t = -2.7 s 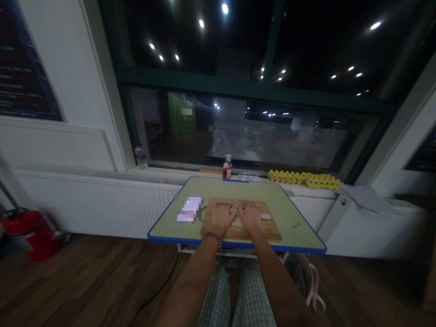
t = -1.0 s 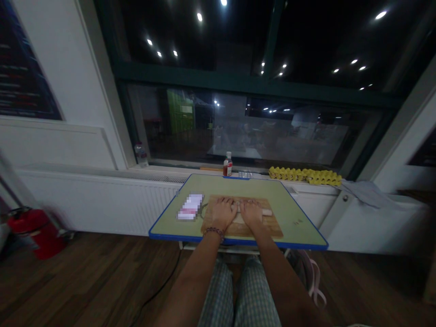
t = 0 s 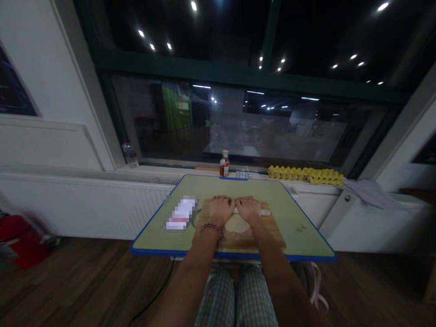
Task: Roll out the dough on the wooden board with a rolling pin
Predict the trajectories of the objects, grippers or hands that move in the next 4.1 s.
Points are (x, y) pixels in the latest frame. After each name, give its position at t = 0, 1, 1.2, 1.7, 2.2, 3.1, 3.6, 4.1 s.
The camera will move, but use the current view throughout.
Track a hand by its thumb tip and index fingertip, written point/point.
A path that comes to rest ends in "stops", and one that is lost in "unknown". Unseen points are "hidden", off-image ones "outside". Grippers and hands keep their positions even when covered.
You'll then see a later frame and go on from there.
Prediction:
left hand: (232, 201)/(229, 204) (232, 196)/(229, 199) (232, 196)/(229, 198) (232, 193)/(228, 196) (233, 193)/(228, 195) (233, 192)/(228, 195) (233, 193)/(228, 195) (231, 199)/(230, 201)

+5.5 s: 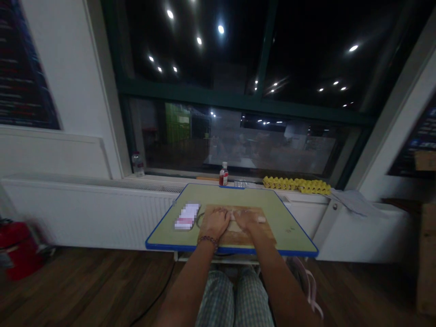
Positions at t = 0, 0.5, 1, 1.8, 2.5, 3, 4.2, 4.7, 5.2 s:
left hand: (229, 213)/(228, 215) (227, 221)/(229, 217) (230, 218)/(227, 215) (232, 210)/(229, 203) (232, 205)/(228, 200) (232, 202)/(228, 198) unknown

